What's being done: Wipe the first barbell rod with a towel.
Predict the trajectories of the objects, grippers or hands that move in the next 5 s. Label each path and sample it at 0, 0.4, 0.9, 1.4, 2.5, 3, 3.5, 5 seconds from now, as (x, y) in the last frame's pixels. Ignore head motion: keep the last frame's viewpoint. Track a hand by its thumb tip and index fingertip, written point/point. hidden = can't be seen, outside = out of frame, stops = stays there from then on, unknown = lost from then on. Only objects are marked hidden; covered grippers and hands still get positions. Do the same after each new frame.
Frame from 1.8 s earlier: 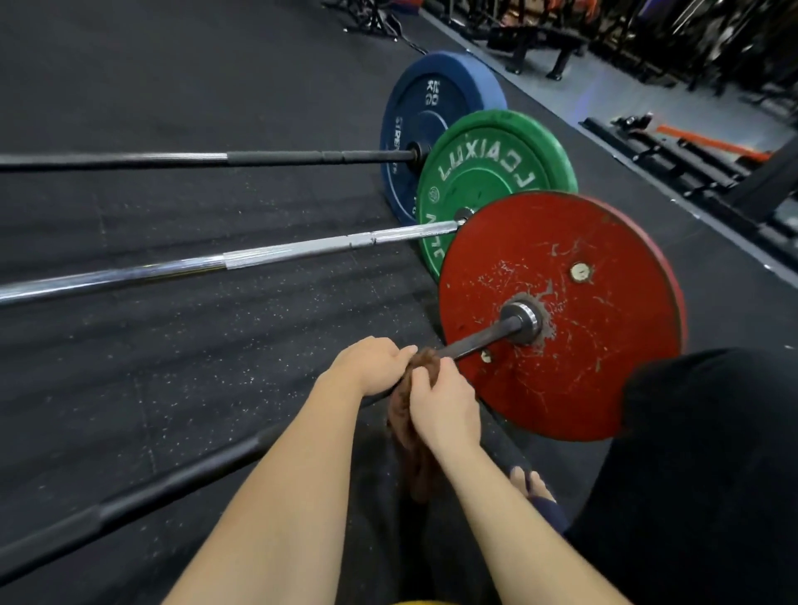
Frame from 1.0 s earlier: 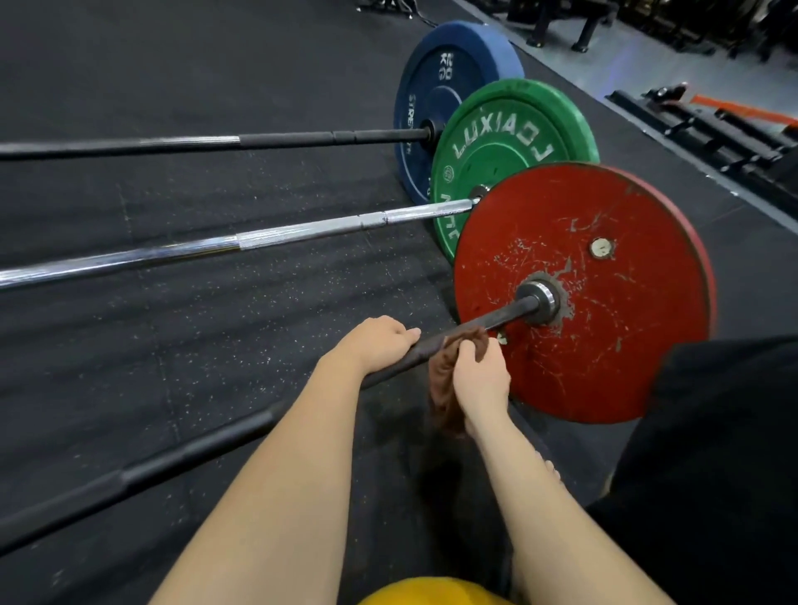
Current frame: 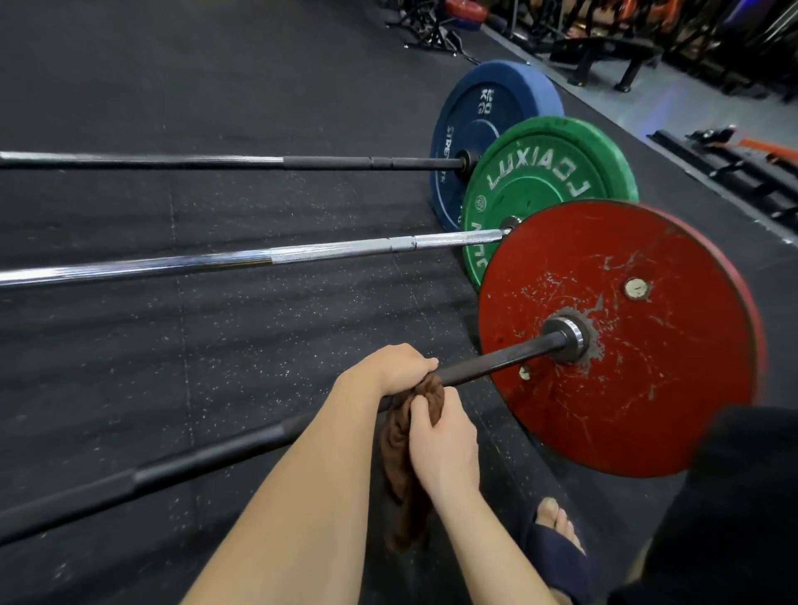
brown towel: (400, 452) (400, 437) (395, 435) (409, 427) (396, 426) (382, 444) (358, 469) (331, 452)
left hand: (434, 357)/(422, 383) (416, 362)/(391, 393) (379, 388)/(386, 394) (378, 385)/(371, 407) (352, 384)/(330, 413) (318, 397)/(319, 418) (318, 397)/(320, 411) (299, 394)/(253, 428)
right hand: (423, 395)/(421, 404) (433, 394)/(431, 400) (424, 394)/(426, 401) (434, 387)/(436, 394) (424, 392)/(428, 402) (410, 396)/(412, 408) (386, 406)/(389, 418) (354, 415)/(362, 426)

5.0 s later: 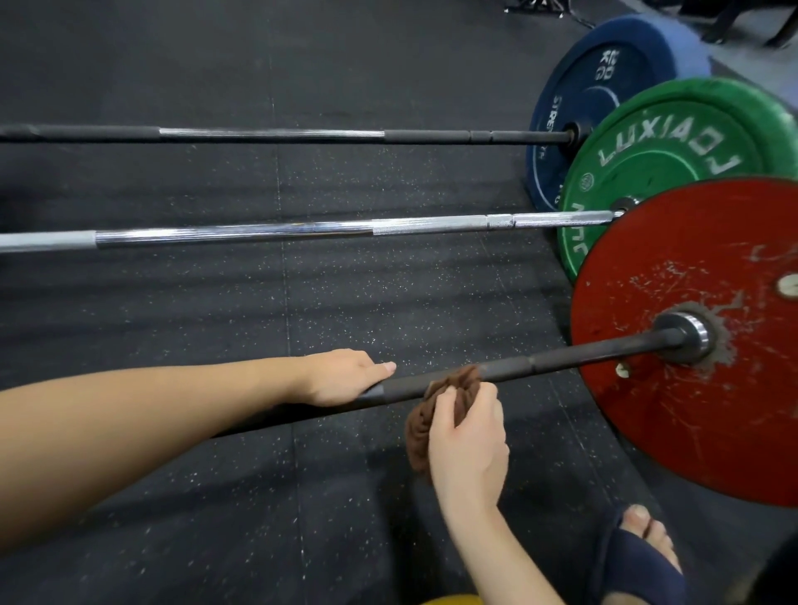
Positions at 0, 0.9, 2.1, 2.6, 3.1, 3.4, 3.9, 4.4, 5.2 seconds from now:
brown towel: (426, 417) (373, 460) (321, 478) (270, 496) (255, 463) (267, 465) (292, 481) (276, 440) (215, 450)
left hand: (396, 359)/(355, 384) (342, 374)/(315, 408) (342, 373)/(322, 412) (327, 364)/(299, 401) (286, 319)/(266, 345) (147, 422)/(202, 442) (260, 444)/(243, 444) (275, 418)/(245, 432) (194, 437)/(176, 445)
right hand: (450, 385)/(457, 398) (393, 402)/(401, 413) (343, 424)/(359, 432) (287, 438)/(309, 437) (272, 434)/(290, 436) (272, 431)/(288, 433) (238, 410)/(265, 458) (298, 364)/(341, 402) (315, 373)/(327, 389)

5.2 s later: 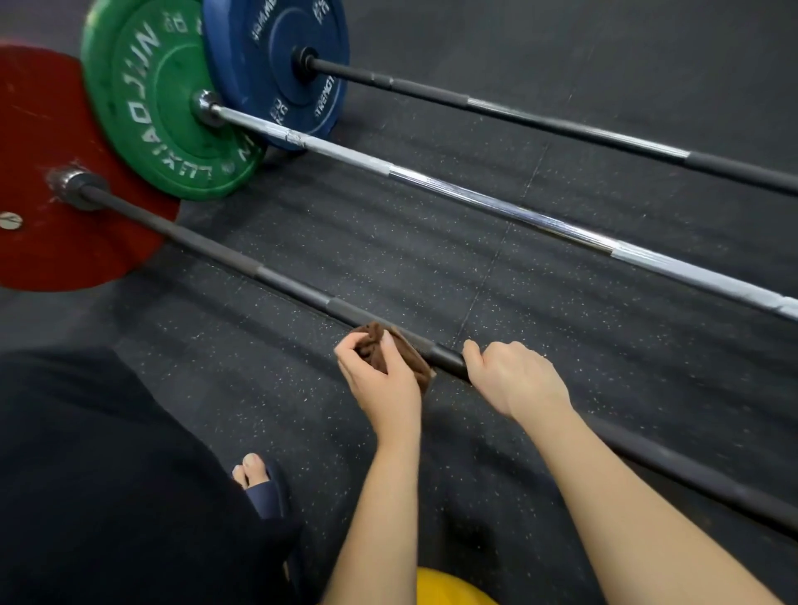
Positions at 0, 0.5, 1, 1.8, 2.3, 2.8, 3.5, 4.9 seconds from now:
brown towel: (390, 354) (417, 367) (417, 368) (398, 356) (405, 358) (374, 345) (323, 318) (328, 319)
left hand: (383, 336)/(371, 334) (406, 347)/(396, 345) (404, 349)/(392, 346) (387, 340)/(377, 338) (394, 342)/(382, 340) (366, 330)/(355, 328) (308, 302)/(295, 303) (316, 303)/(306, 302)
right hand: (486, 347)/(485, 367) (482, 346)/(489, 372) (478, 334)/(486, 362) (467, 337)/(484, 375) (465, 338)/(487, 378) (468, 337)/(467, 354) (429, 334)/(420, 302) (372, 299)/(368, 312)

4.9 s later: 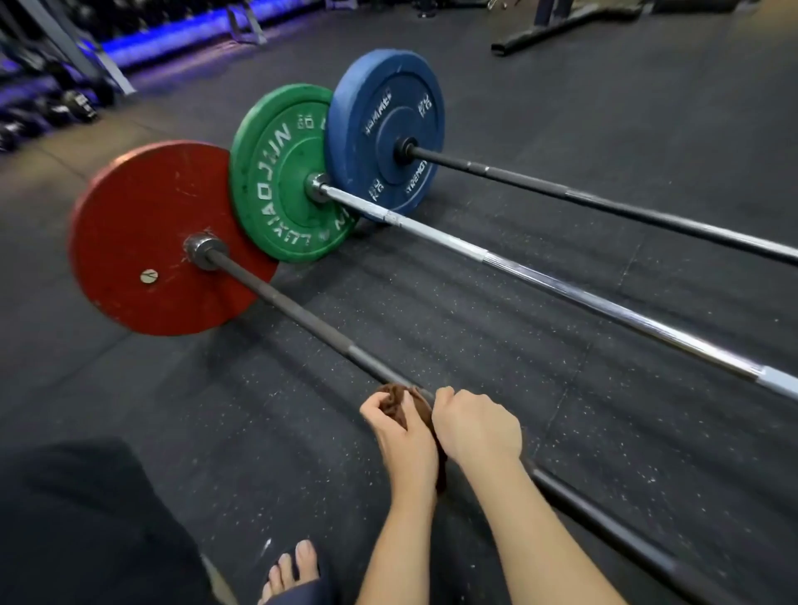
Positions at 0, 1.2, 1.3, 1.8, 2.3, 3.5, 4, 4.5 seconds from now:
brown towel: (414, 414) (385, 397) (378, 393) (363, 376) (356, 374) (358, 366) (348, 366) (332, 352)
left hand: (403, 394)/(394, 392) (361, 369)/(352, 366) (356, 364)/(347, 366) (344, 359)/(335, 360) (333, 353)/(324, 354) (351, 363)/(339, 365) (331, 349)/(322, 348) (316, 339)/(307, 338)
right hand: (461, 398)/(454, 408) (464, 409)/(455, 395) (464, 410)/(455, 392) (464, 414)/(451, 413) (470, 419)/(455, 417) (464, 409)/(453, 416) (469, 419)/(454, 420) (469, 414)/(455, 414)

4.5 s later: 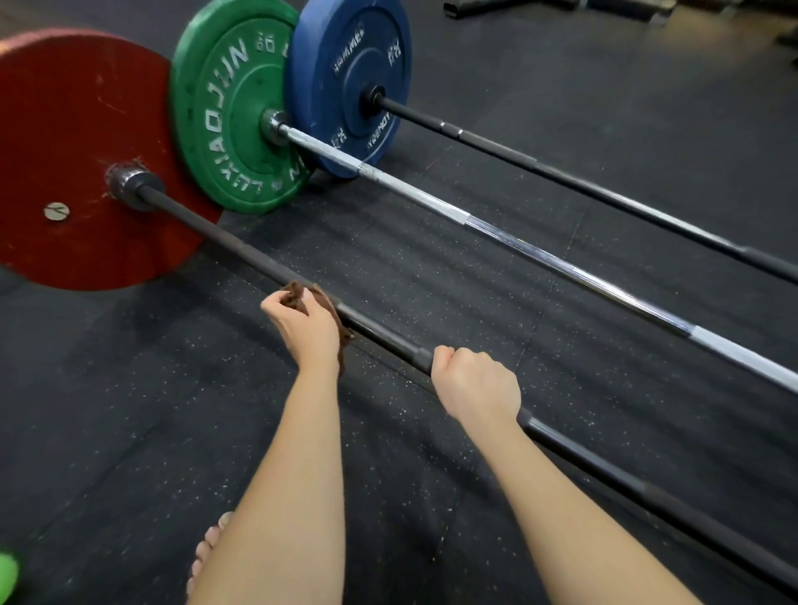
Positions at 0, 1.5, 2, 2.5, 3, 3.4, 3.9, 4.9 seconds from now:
brown towel: (319, 309) (300, 294) (311, 302) (285, 289) (287, 293) (281, 290) (295, 305) (268, 279)
left hand: (302, 295)/(291, 293) (280, 283)/(269, 281) (294, 292)/(283, 292) (260, 263)/(254, 263) (261, 265)/(255, 265) (252, 265)/(244, 263) (263, 276)/(256, 273) (253, 266)/(244, 264)
right hand: (469, 369)/(455, 370) (365, 300)/(360, 313) (362, 302)/(357, 315) (367, 310)/(355, 311) (371, 315)/(355, 309) (371, 314)/(358, 308) (370, 317)/(357, 309) (292, 252)/(306, 280)

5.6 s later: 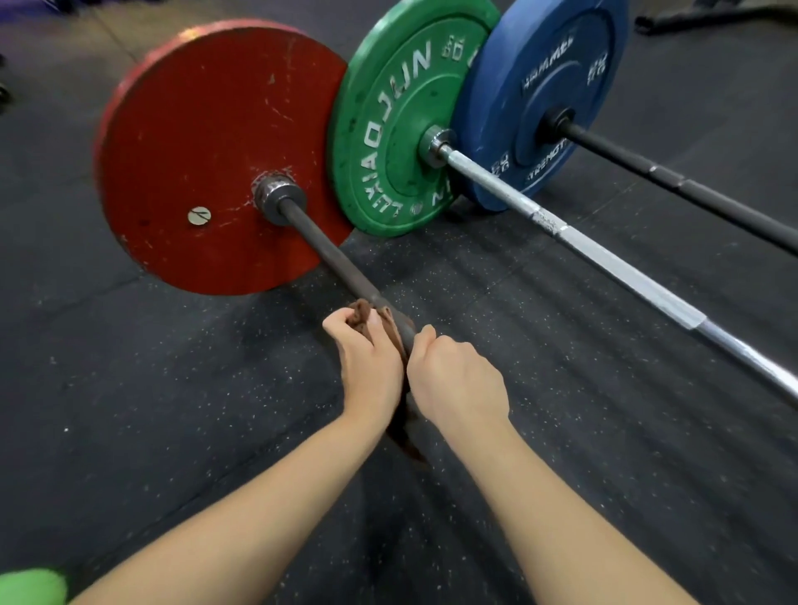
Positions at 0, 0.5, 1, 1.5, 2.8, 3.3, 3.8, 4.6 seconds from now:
brown towel: (390, 349) (385, 337) (352, 303) (336, 296) (340, 288) (336, 282) (330, 282) (318, 271)
left hand: (371, 315)/(361, 316) (362, 309)/(355, 312) (327, 271)/(322, 274) (312, 249)/(305, 251) (312, 257)/(308, 257) (318, 259)/(310, 259) (304, 249)/(298, 249) (295, 237)/(288, 237)
right hand: (442, 337)/(430, 344) (442, 334)/(432, 360) (439, 335)/(434, 329) (393, 290)/(406, 334) (394, 296)/(408, 340) (353, 278)/(376, 300) (350, 277)/(375, 303) (344, 262)/(372, 281)

